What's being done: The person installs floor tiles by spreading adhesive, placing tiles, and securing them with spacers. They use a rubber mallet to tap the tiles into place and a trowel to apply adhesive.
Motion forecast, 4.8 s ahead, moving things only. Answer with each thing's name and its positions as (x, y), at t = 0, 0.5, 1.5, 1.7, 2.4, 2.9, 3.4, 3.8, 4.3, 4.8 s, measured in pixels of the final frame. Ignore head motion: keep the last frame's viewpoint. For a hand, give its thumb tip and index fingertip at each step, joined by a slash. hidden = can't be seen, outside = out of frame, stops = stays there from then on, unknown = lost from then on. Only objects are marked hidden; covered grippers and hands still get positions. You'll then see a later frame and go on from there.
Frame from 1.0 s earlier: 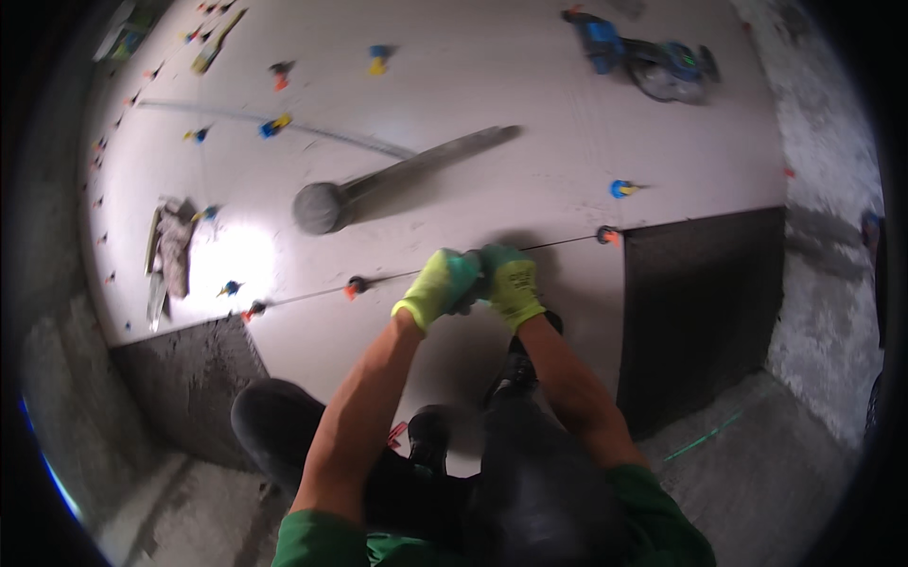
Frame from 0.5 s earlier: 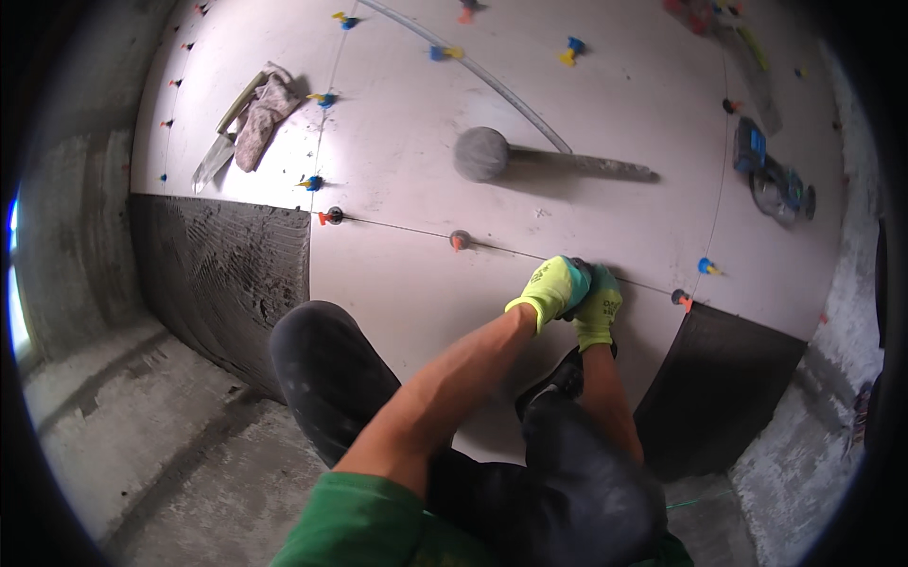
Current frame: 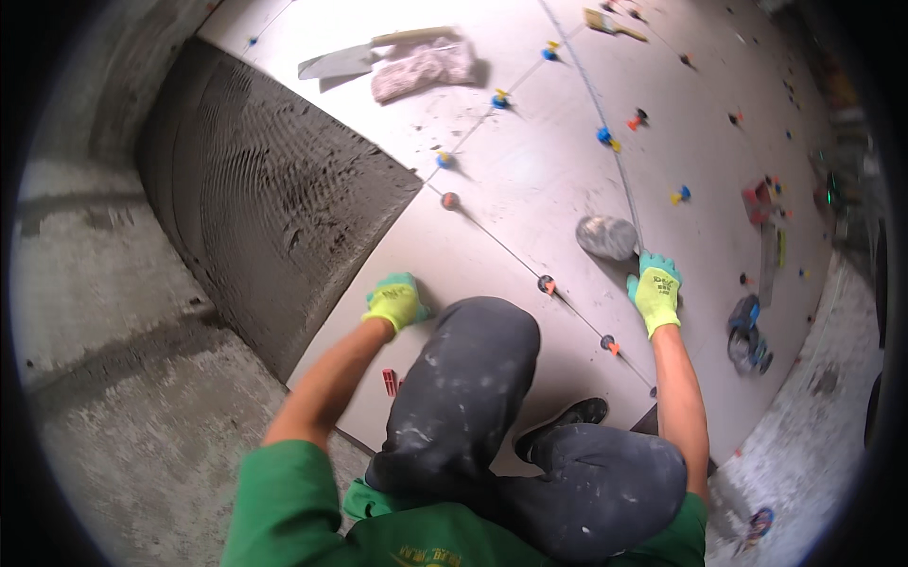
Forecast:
rubber mallet: (624, 247) (603, 175) (542, 187) (540, 182) (468, 287) (495, 437) (421, 330) (345, 454) (458, 390) (346, 550)
left hand: (428, 299)/(410, 280) (438, 308)/(427, 293) (435, 307)/(432, 309) (451, 306)/(449, 311) (588, 392)/(581, 411) (567, 394)/(562, 416) (571, 396)/(564, 414) (570, 393)/(564, 412) (570, 387)/(564, 408) (583, 398)/(579, 407)
right hand: (636, 276)/(643, 266) (631, 185)/(640, 180) (559, 166)/(552, 159) (551, 154)/(544, 150) (492, 287)/(480, 285) (518, 437)/(520, 431) (444, 329)/(455, 323) (377, 453)/(381, 442) (474, 386)/(467, 381) (382, 538)/(381, 534)

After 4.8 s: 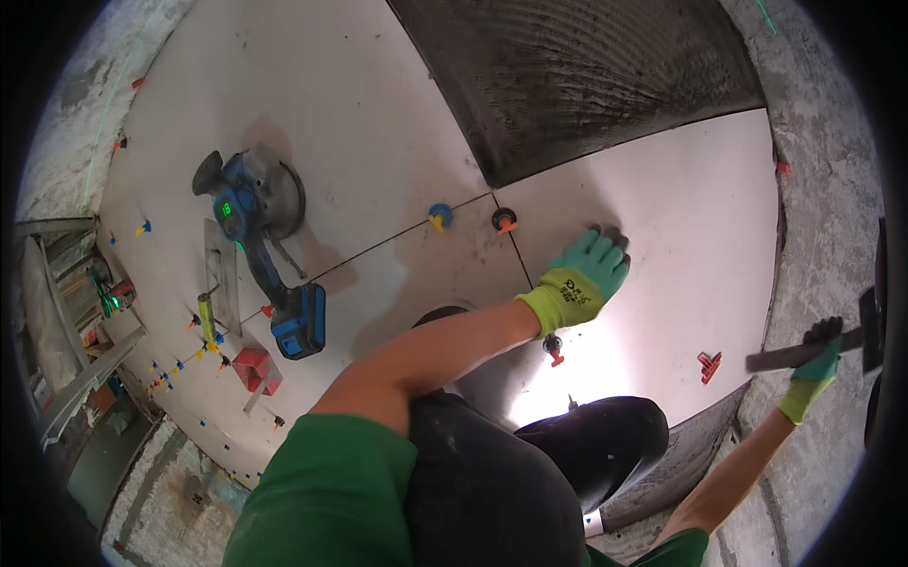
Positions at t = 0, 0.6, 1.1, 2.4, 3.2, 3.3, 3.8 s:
rubber mallet: (846, 340) (738, 312) (845, 305) (607, 416) (656, 407) (683, 425) (635, 386)
left hand: (609, 280)/(617, 259) (461, 184)/(485, 186) (472, 183)/(481, 194) (527, 223)/(537, 200) (454, 105)/(433, 88) (445, 102)/(425, 85) (488, 108)/(471, 87)
right hand: (831, 330)/(830, 314) (728, 324)/(718, 321) (823, 286)/(818, 271) (582, 434)/(584, 439) (614, 418)/(600, 409) (633, 427)/(621, 412) (606, 400)/(593, 397)

